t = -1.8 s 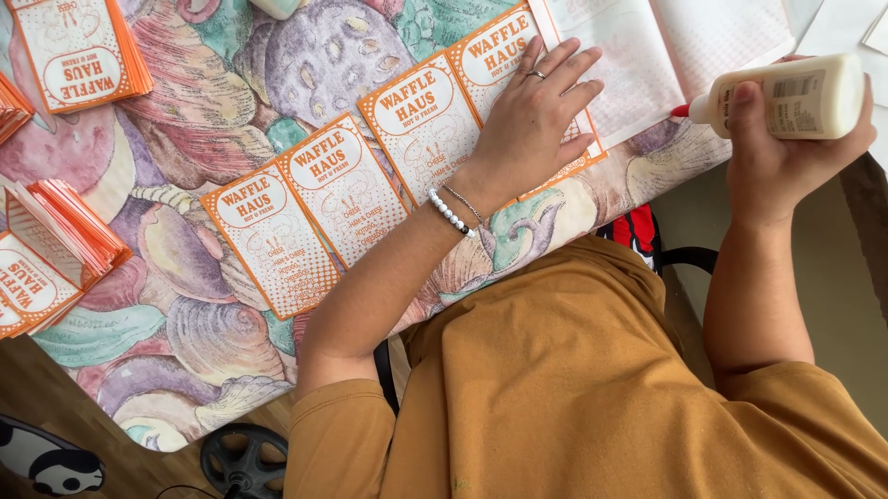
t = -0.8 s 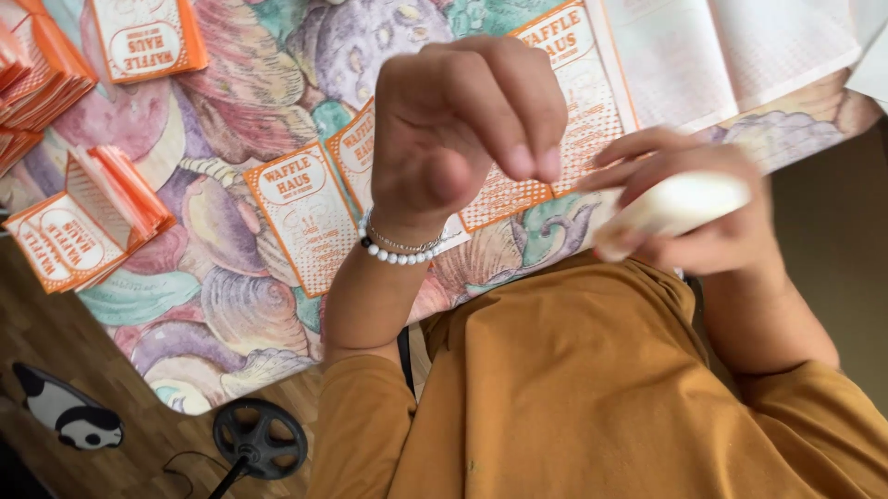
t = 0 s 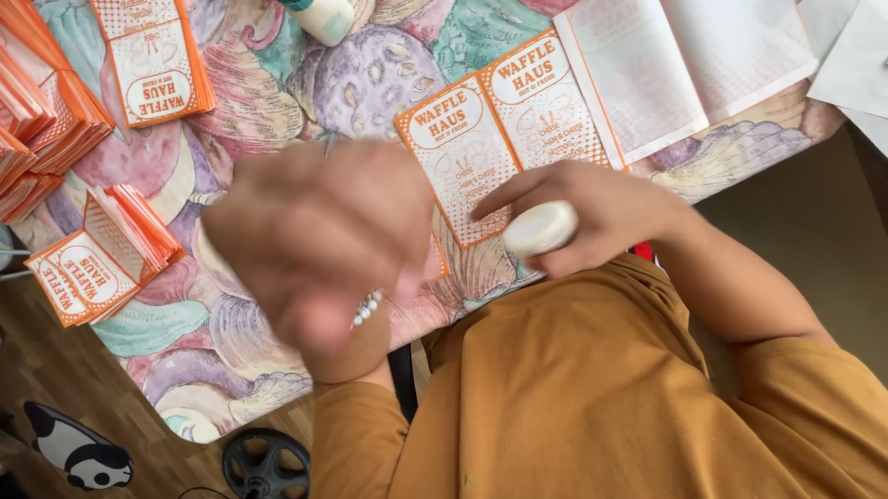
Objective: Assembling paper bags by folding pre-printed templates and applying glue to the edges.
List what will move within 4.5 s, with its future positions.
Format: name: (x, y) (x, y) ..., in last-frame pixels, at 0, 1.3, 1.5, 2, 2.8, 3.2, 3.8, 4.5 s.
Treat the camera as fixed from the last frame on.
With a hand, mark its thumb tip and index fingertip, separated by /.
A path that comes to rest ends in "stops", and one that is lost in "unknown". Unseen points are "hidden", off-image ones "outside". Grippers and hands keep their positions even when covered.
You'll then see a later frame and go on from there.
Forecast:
white glue bottle with red tip: (538, 230) outside (765, 176) (715, 168) (684, 180) (770, 143) (788, 129) (826, 119)
orange Waffle Haus bag template: (687, 67) (655, 80) (655, 86) (660, 93) stops
left hand: (364, 288)/(419, 272) (618, 177)/(646, 139) (621, 168)/(656, 147) (617, 176)/(646, 146) (612, 177)/(647, 144) stops
right hand: (535, 265)/(522, 245) (800, 137)/(874, 116) (695, 179)/(733, 159) (674, 165)/(711, 151) (654, 175)/(689, 158) (746, 134)/(807, 121) (783, 116)/(828, 108) (838, 97)/(886, 84)

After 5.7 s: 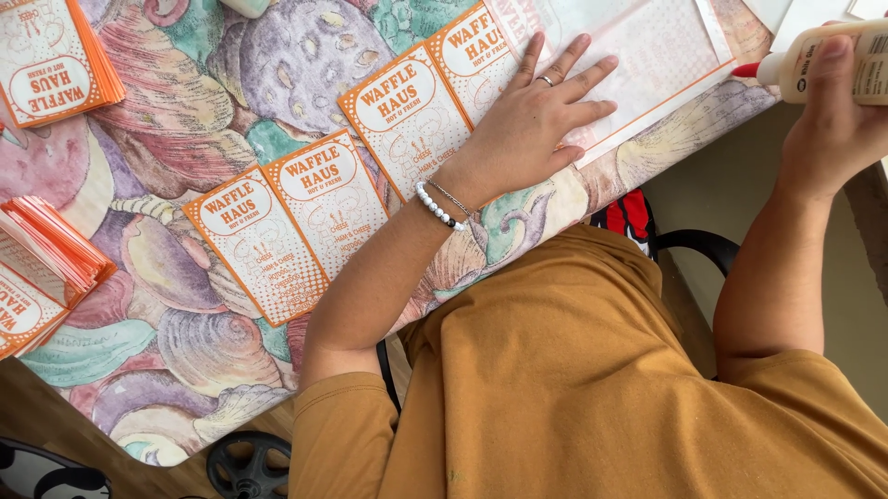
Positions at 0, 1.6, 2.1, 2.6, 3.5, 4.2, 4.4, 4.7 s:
white glue bottle with red tip: (830, 65) hidden outside stops
orange Waffle Haus bag template: (624, 50) (624, 50) (644, 17) (681, 59) (705, 75) (650, 121) (641, 129) (646, 132)
left hand: (577, 152)/(611, 110) (310, 60)/(307, 31) (572, 39)/outside (559, 88)/(623, 34) (647, 81)/(628, 71) (594, 94)/(594, 80) (583, 98)/(583, 80) (577, 94)/(590, 74)

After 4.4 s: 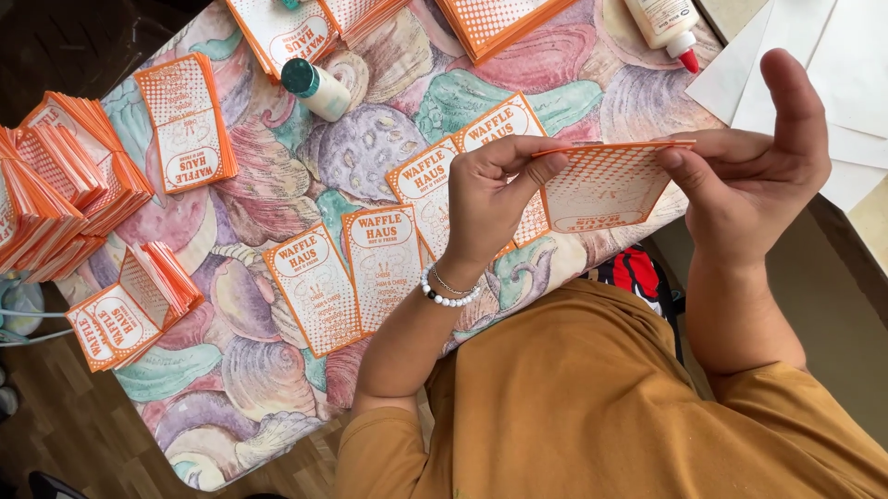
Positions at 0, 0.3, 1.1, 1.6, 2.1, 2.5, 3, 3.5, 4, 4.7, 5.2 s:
orange Waffle Haus bag template: (608, 182) (607, 182) (522, 183) (546, 203) (550, 180) (534, 194) (465, 208) (482, 141) (616, 100) (532, 129) (521, 107)
orange Waffle Haus bag template: (505, 128) (505, 128) (505, 128) (505, 128) (505, 128) (505, 128) (505, 128) (505, 128) (505, 128) (493, 156) (517, 141)
left hand: (563, 161)/(563, 149) (554, 156)/(565, 144) (472, 180)/(468, 170) (514, 165)/(515, 165) (490, 175)/(488, 165) (490, 174)/(488, 169) (501, 164)/(500, 161) (453, 173)/(446, 162) (567, 249)/(557, 200) (530, 210)/(532, 214) (539, 213)/(535, 208)
right hand: (664, 150)/(781, 65) (670, 144)/(769, 62) (626, 211)/(648, 66) (628, 175)/(662, 55) (680, 124)/(759, 46) (683, 123)/(763, 55) (509, 163)/(519, 140) (643, 188)/(635, 114) (660, 89)/(658, 18) (595, 175)/(662, 74) (597, 157)/(605, 116)

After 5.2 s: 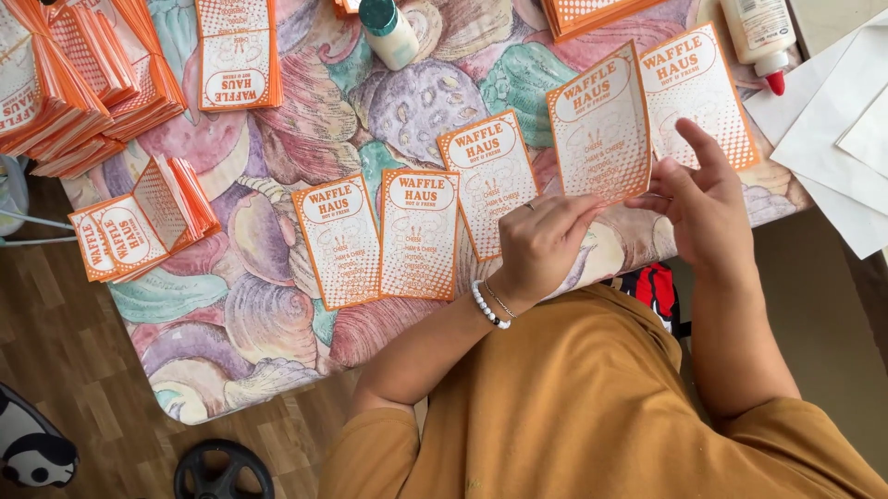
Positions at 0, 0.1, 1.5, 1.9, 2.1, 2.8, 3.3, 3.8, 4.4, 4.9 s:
white glue bottle with red tip: (760, 28) (760, 28) (753, 37) (776, 54) (758, 85) (673, 231) (659, 238) (665, 234) (687, 230) (707, 227)
orange Waffle Haus bag template: (601, 128) (605, 129) (676, 141) (668, 141) (665, 132) (660, 156) stops
left hand: (600, 207)/(598, 201) (599, 207)/(604, 204) (622, 188)/(659, 175) (625, 200)/(655, 173) (631, 199)/(661, 168) (609, 223)/(656, 175) stops
right hand: (663, 163)/(677, 124) (654, 174)/(671, 122) (756, 32)/outside (805, 37)/(798, 58) unknown

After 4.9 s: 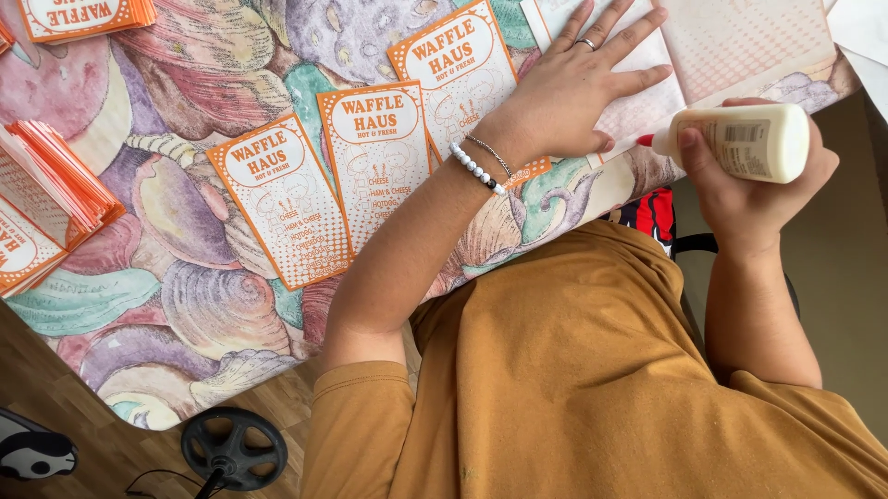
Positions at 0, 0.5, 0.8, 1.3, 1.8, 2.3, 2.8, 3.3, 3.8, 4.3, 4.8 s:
white glue bottle with red tip: (735, 141) (779, 124) (811, 119) (832, 121) (865, 120) (847, 134) (698, 152) (688, 158) (691, 158) (768, 133) (785, 129)
orange Waffle Haus bag template: (680, 55) (680, 55) (680, 55) (659, 55) (628, 69) (700, 56) (695, 60) (683, 61) (679, 68) (678, 74) (680, 77)
left hand: (605, 150)/(668, 71) (604, 149)/(669, 69) (602, 149)/(665, 71) (594, 116)/(637, 79) (617, 18)/outside (593, 34)/outside (585, 48)/outside (583, 49)/(599, 23) (594, 46)/(605, 23) (593, 50)/(615, 18) (595, 52)/(613, 21)
right hand: (690, 125)/(743, 117) (739, 104)/(819, 90) (777, 96)/(832, 82) (846, 106)/(860, 90) (886, 106)/(868, 103) (828, 119)/(855, 109) (647, 144)/(682, 128) (638, 147)/(678, 131) (643, 147)/(691, 127) (721, 125)/(818, 115) (736, 119)/(836, 109)

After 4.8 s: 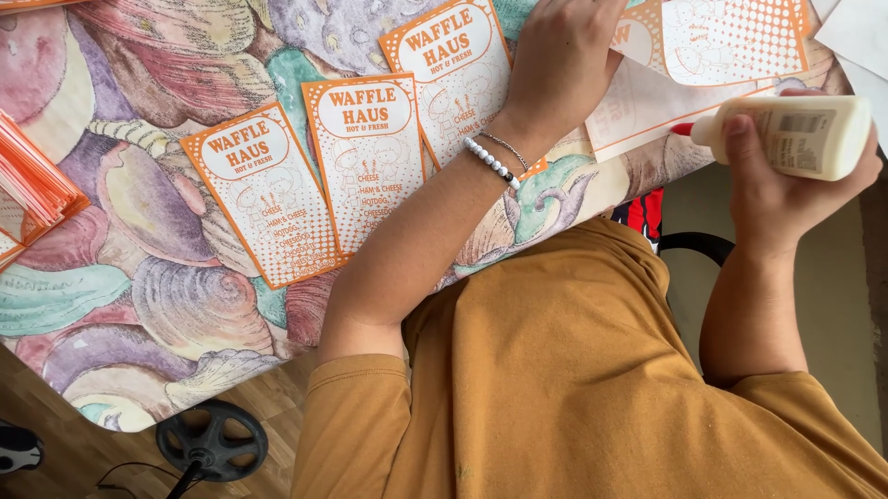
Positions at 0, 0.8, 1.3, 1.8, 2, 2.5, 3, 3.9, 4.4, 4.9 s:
white glue bottle with red tip: (788, 134) (803, 134) (837, 116) (821, 118) (867, 108) (863, 105) (867, 102) hidden hidden hidden
orange Waffle Haus bag template: (687, 76) (685, 78) (689, 76) (685, 73) (687, 74) (688, 74) (685, 72) (762, 87) (741, 79) (794, 30)
left hand: (597, 45)/(619, 14) (595, 46)/(616, 19) (592, 48)/(628, 0) (590, 48)/outside (592, 47)/outside (590, 47)/outside (592, 46)/outside (689, 94)/outside (670, 91)/(682, 58) (647, 89)/(629, 67)
right hand: (738, 121)/(841, 117) (754, 117)/(845, 113) (797, 89)/(847, 83) (775, 102)/(863, 96) (824, 81)/(883, 75) (814, 83)/(878, 78) (826, 76)/(876, 71) unknown

